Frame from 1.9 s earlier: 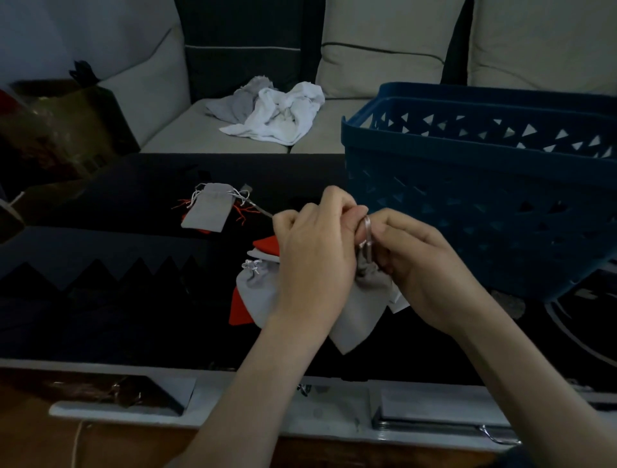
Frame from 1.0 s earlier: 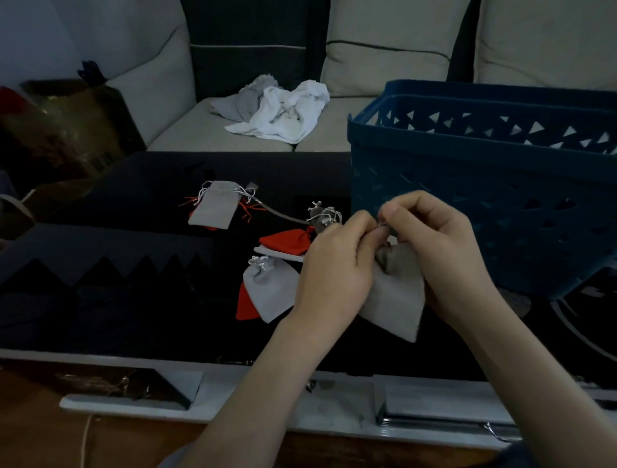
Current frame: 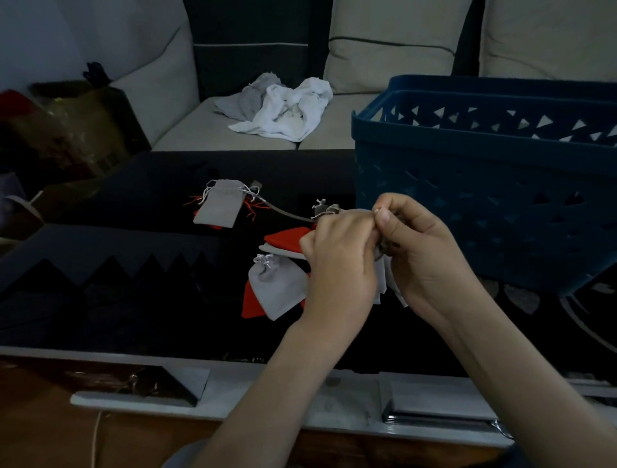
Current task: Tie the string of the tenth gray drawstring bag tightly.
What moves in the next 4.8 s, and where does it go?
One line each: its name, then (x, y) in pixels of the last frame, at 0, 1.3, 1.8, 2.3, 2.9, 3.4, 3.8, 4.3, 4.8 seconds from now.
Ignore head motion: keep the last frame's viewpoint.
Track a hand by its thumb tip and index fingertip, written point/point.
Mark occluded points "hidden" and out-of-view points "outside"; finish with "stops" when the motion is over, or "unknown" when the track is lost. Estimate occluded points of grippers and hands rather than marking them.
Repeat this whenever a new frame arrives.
gray drawstring bag: (378, 253) (382, 260) (365, 254) (366, 249) (386, 268) (389, 278) (379, 278) (378, 283) (361, 277)
left hand: (374, 223)/(385, 233) (366, 226)/(376, 225) (370, 221)/(376, 232) (373, 208)/(392, 215) (374, 221)/(381, 215) (380, 219)/(381, 224) (379, 217)/(385, 220) (380, 226)/(385, 229) (365, 219)/(373, 226)
right hand: (377, 212)/(374, 214) (373, 216)/(376, 220) (396, 191)/(397, 195) (386, 226)/(386, 242) (407, 220)/(405, 227) (414, 205)/(393, 218) (422, 197)/(411, 225) (387, 224)/(384, 222) (382, 233)/(377, 266)

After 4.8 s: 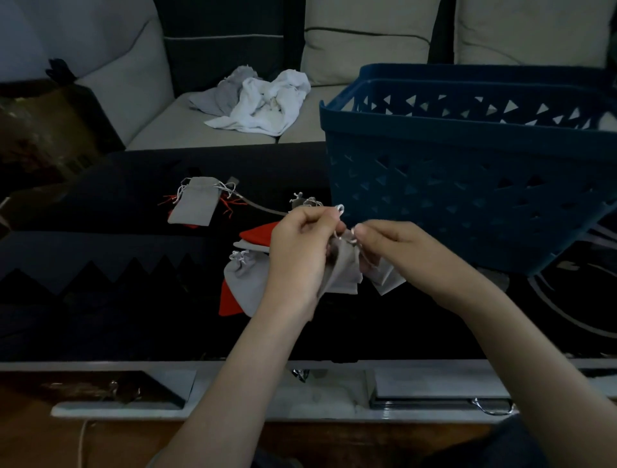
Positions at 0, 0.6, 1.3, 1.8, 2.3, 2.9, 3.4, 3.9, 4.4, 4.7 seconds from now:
gray drawstring bag: (334, 268) (330, 267) (352, 278) (353, 277) (352, 277) (353, 284) (366, 283) (343, 278) (356, 256) (362, 275)
left hand: (335, 210)/(344, 216) (334, 205)/(340, 210) (353, 216)/(358, 219) (344, 219)/(363, 220) (355, 221)/(361, 226) (349, 224)/(359, 231) (347, 229)/(357, 236) (343, 222)/(356, 225) (359, 213)/(364, 220) (361, 235)/(364, 237)
right hand: (352, 223)/(350, 256) (332, 251)/(333, 255) (368, 216)/(366, 227) (356, 226)/(355, 215) (356, 224)/(350, 218) (353, 231)/(349, 231) (362, 223)/(362, 227) (347, 231)/(352, 247) (355, 235)/(356, 238) (365, 245)/(363, 252)

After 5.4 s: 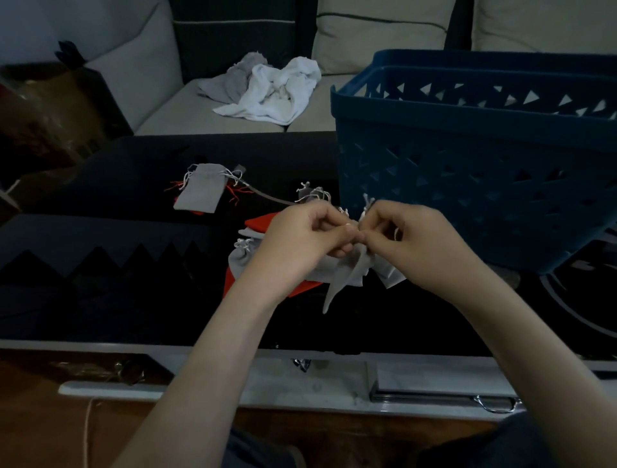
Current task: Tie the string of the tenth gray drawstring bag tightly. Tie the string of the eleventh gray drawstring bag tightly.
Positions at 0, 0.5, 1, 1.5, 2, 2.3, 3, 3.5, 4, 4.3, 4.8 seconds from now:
gray drawstring bag: (345, 270) (367, 273) (366, 258) (361, 263) (366, 260) (352, 254) (313, 248) stops
gray drawstring bag: (202, 188) (202, 188) (202, 188) (202, 188) (202, 188) (202, 188) (202, 181) (267, 149) (344, 220) (347, 237) (335, 238)
left hand: (353, 230)/(355, 231) (360, 237)/(360, 237) (354, 216)/(352, 214) (355, 216)/(350, 226) (352, 228)/(346, 230) (334, 215)/(328, 221) (216, 202)/(207, 201) (255, 169)/(255, 169) (305, 176)/(339, 206) (309, 175)/(342, 186) (291, 179)/(309, 200)
right hand: (355, 235)/(359, 240) (368, 227)/(368, 237) (371, 209)/(368, 223) (368, 214)/(352, 221) (372, 216)/(365, 227) (372, 207)/(369, 215) (251, 187)/(253, 192) (250, 146)/(244, 166) (334, 214)/(319, 204) (363, 192)/(338, 205) (397, 159)/(378, 169)

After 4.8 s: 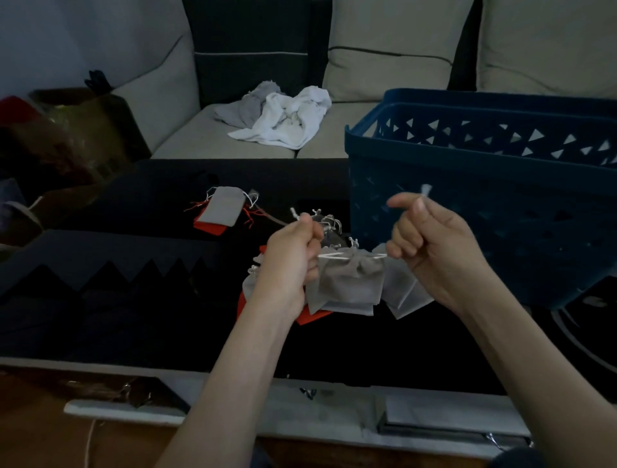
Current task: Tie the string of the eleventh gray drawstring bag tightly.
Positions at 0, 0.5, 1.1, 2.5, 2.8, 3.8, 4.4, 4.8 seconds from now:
gray drawstring bag: (349, 276) (351, 288) (322, 292) (354, 264) (367, 255) (353, 293) (366, 304) (357, 298)
left hand: (306, 213)/(323, 234) (347, 224)/(360, 254) (336, 226)/(359, 237) (317, 216)/(314, 227) (293, 218)/(299, 226) (341, 231)/(359, 230) (351, 241)/(364, 234) (353, 232)/(366, 249)
right hand: (408, 198)/(390, 207) (343, 247)/(341, 225) (354, 242)/(349, 235) (422, 195)/(414, 204) (408, 200)/(399, 209) (345, 229)/(343, 234) (357, 224)/(356, 228) (379, 203)/(380, 200)

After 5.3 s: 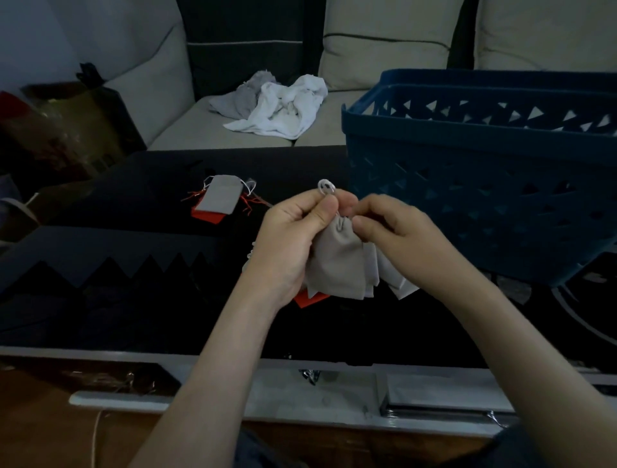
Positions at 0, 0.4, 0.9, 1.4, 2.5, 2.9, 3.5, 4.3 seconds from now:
gray drawstring bag: (337, 261) (338, 282) (347, 285) (342, 261) (355, 283) (379, 284) (359, 293) (376, 291)
left hand: (335, 198)/(355, 204) (353, 223)/(360, 218) (351, 221)/(367, 226) (338, 216)/(341, 228) (349, 203)/(358, 225) (365, 213)/(381, 219) (355, 238)/(366, 236) (351, 257)/(355, 260)
right hand: (350, 220)/(342, 224) (372, 214)/(386, 241) (354, 231)/(360, 207) (346, 229)/(351, 222) (350, 228)/(354, 238) (369, 222)/(353, 236) (351, 249)/(356, 259) (353, 249)/(357, 255)

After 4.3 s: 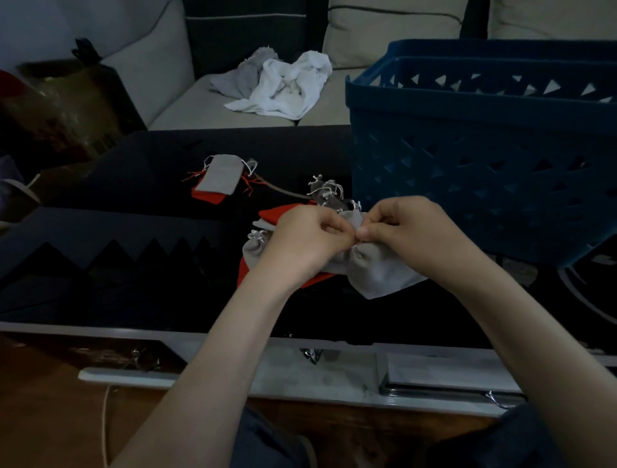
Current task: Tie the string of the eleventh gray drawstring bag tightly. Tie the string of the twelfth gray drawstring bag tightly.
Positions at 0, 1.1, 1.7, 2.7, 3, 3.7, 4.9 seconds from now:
gray drawstring bag: (378, 270) (375, 252) (367, 233) (266, 170) (266, 170) hidden hidden
gray drawstring bag: (221, 175) (221, 175) (221, 175) (221, 170) (222, 169) (320, 176) (335, 247)
left hand: (353, 236)/(357, 239) (349, 200)/(347, 202) (317, 197)/(324, 214) (227, 190)/(216, 182) (228, 179)/(222, 187) (272, 144)/(294, 174) (293, 195)/(329, 204)
right hand: (355, 228)/(359, 234) (358, 201)/(355, 207) (376, 198)/(369, 208) (258, 150)/(262, 159) (247, 168)/(252, 178) (329, 152)/(308, 158) (384, 204)/(369, 203)

